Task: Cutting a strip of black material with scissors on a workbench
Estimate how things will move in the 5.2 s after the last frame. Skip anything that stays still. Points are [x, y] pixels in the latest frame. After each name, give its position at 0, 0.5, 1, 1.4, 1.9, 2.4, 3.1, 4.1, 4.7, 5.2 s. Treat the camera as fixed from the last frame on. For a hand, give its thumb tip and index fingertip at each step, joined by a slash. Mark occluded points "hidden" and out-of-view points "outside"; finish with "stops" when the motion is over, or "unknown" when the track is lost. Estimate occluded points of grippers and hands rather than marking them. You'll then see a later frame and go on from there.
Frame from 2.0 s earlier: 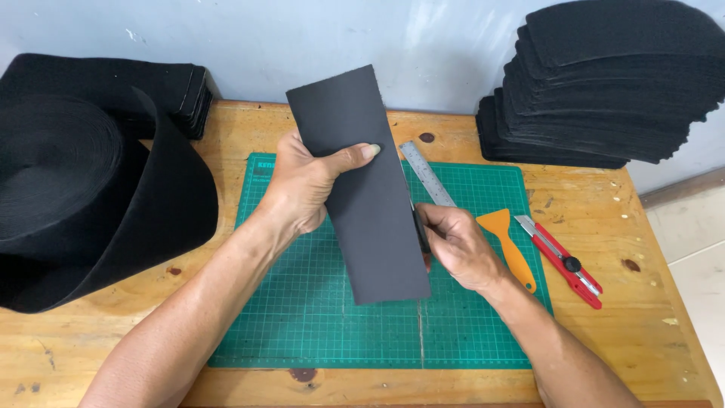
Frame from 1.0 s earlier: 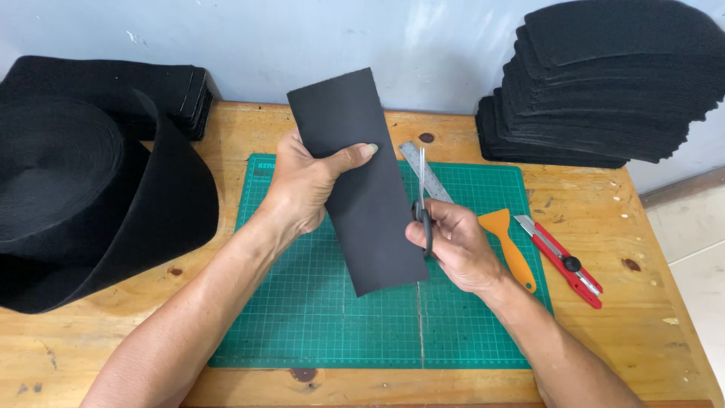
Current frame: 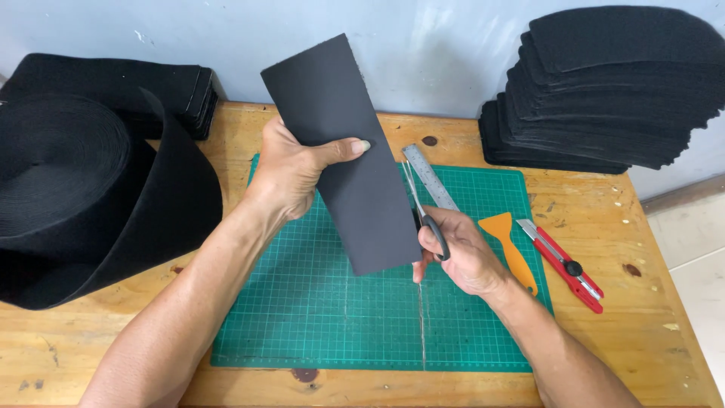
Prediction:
black material strip: [346, 164] [373, 193] [367, 220] [380, 227] [383, 233] [383, 239] [379, 228] [379, 225] [375, 221] [382, 242]
black-handled scissors: [421, 211] [428, 197] [433, 194] [419, 211] [421, 212] [422, 212] [419, 212] [419, 209] [416, 216] [420, 207]
left hand: [372, 143]/[348, 121] [398, 173]/[375, 146] [377, 147]/[358, 132] [389, 157]/[368, 143] [390, 156]/[368, 148] [395, 160]/[373, 151] [389, 158]/[368, 145] [386, 152]/[364, 145] [381, 145]/[358, 140] [395, 165]/[373, 156]
right hand: [413, 228]/[410, 241] [418, 213]/[422, 226] [418, 211]/[413, 223] [418, 225]/[414, 234] [408, 220]/[409, 240] [414, 225]/[416, 244] [404, 226]/[414, 249] [409, 224]/[416, 244] stops

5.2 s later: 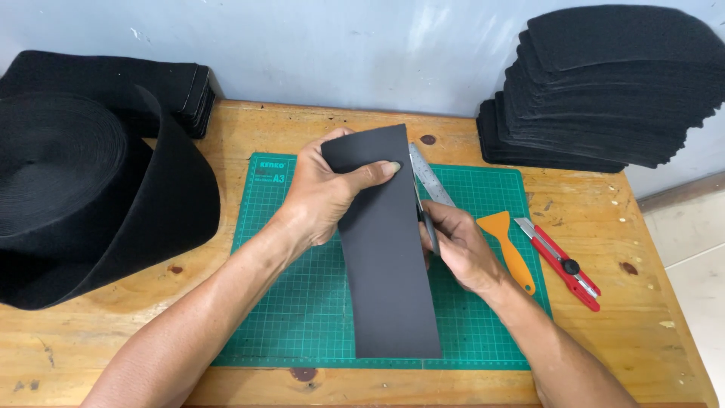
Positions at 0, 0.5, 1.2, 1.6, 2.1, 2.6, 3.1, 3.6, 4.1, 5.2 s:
black material strip: [383, 243] [387, 253] [389, 251] [388, 255] [387, 266] [385, 259] [384, 241] [382, 241] [385, 247] [353, 270]
black-handled scissors: [420, 207] [424, 206] [426, 202] [427, 200] [429, 199] [426, 198] [420, 207] [420, 205] [424, 201] [441, 193]
left hand: [396, 165]/[374, 156] [402, 173]/[382, 163] [405, 168]/[392, 166] [407, 171]/[394, 170] [410, 178]/[395, 176] [411, 178]/[395, 175] [398, 165]/[381, 158] [398, 167]/[381, 160] [403, 174]/[388, 166] [401, 216]/[392, 181]
right hand: [410, 224]/[414, 245] [417, 221]/[419, 239] [415, 214]/[423, 237] [416, 217]/[414, 235] [416, 217]/[415, 231] [413, 213]/[421, 236] [406, 220]/[415, 238] [409, 221]/[417, 245] [410, 218]/[420, 240] [424, 210]/[428, 196]

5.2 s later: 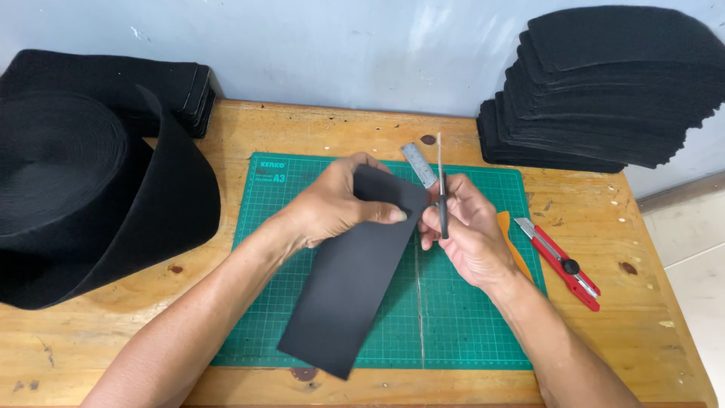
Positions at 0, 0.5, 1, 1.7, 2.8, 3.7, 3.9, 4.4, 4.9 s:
black material strip: [353, 270] [370, 216] [380, 183] [368, 175] [329, 133] [337, 137] [340, 138] [340, 138] [331, 133]
black-handled scissors: [442, 193] [454, 171] [469, 174] [441, 186] [423, 204] stops
left hand: [402, 216]/[393, 181] [365, 179]/[353, 153] [434, 206]/[402, 243] [442, 213]/[429, 202] [398, 164]/[392, 158] [402, 168]/[399, 166] [405, 170]/[400, 169] [404, 170]/[400, 170] [398, 165]/[394, 163]
right hand: [425, 210]/[429, 196] [434, 197]/[452, 188] [450, 189]/[464, 185] [426, 211]/[442, 196] [419, 225]/[415, 240] [412, 224]/[419, 244] [415, 222]/[417, 243] [417, 225]/[418, 243] [414, 231]/[418, 248]

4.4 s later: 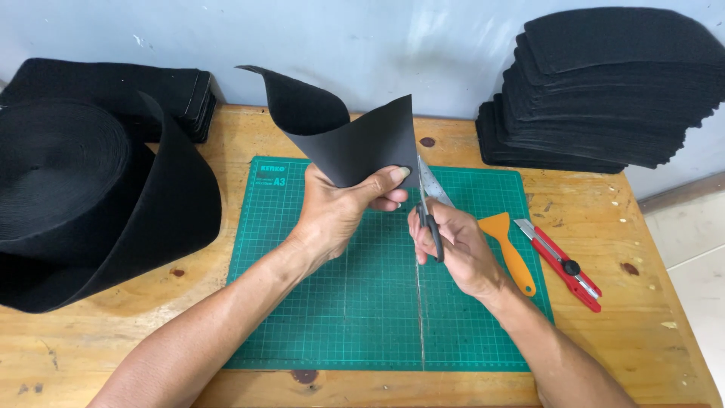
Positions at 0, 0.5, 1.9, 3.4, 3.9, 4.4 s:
black material strip: [336, 141] [327, 135] [344, 147] [345, 146] [322, 132] [319, 131]
left hand: [401, 172]/[397, 171] [395, 167]/[391, 165] [407, 180]/[403, 176] [407, 184]/[404, 180] [391, 162]/[387, 159] [389, 162]/[385, 159]

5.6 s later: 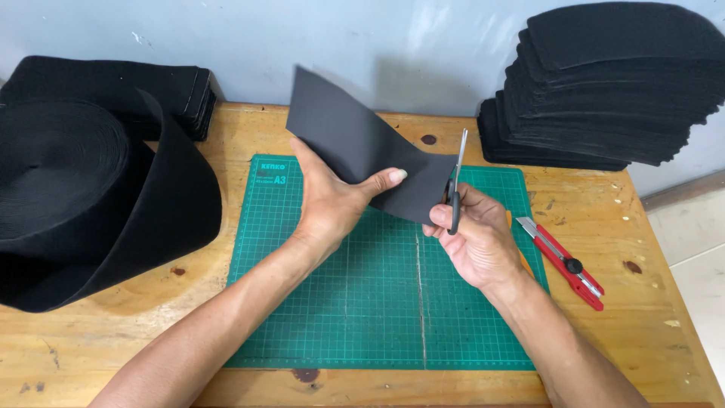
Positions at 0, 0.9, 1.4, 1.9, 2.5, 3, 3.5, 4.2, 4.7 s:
black material strip: [362, 147] [343, 233] [324, 225] [327, 227] [330, 233] [328, 229] [332, 235] [334, 239] [336, 242]
black-handled scissors: [455, 185] [442, 193] [410, 214] stops
left hand: [401, 171]/[303, 126] [393, 191]/[388, 194] [373, 168]/[366, 179] [377, 173]/[372, 181] [382, 176]/[378, 185] [377, 175]/[374, 181] [380, 179]/[378, 188] [379, 177]/[378, 191] [383, 181]/[381, 197]
right hand: [429, 209]/[442, 205] [422, 216]/[418, 220] [407, 236]/[406, 248] [396, 241]/[406, 259] [402, 240]/[405, 255] [402, 237]/[403, 252] [400, 241]/[407, 255] [402, 245]/[408, 261] [402, 242]/[413, 260]

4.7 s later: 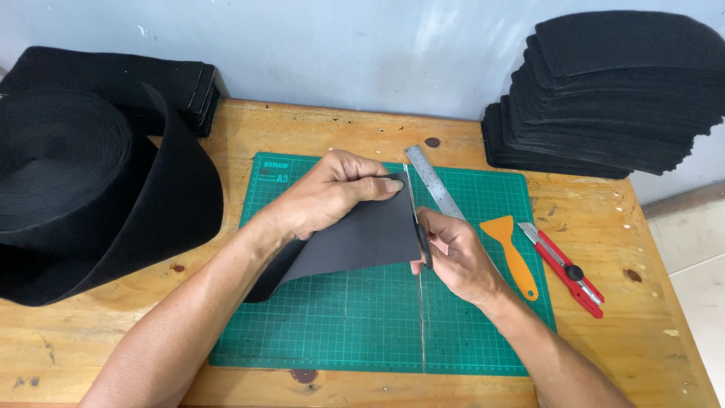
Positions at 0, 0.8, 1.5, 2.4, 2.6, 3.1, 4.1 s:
left hand: [388, 184]/[385, 199] [385, 184]/[383, 200] [383, 177]/[384, 194] [378, 167]/[380, 183] [379, 171]/[381, 185] [379, 173]/[379, 188] [385, 177]/[383, 192]

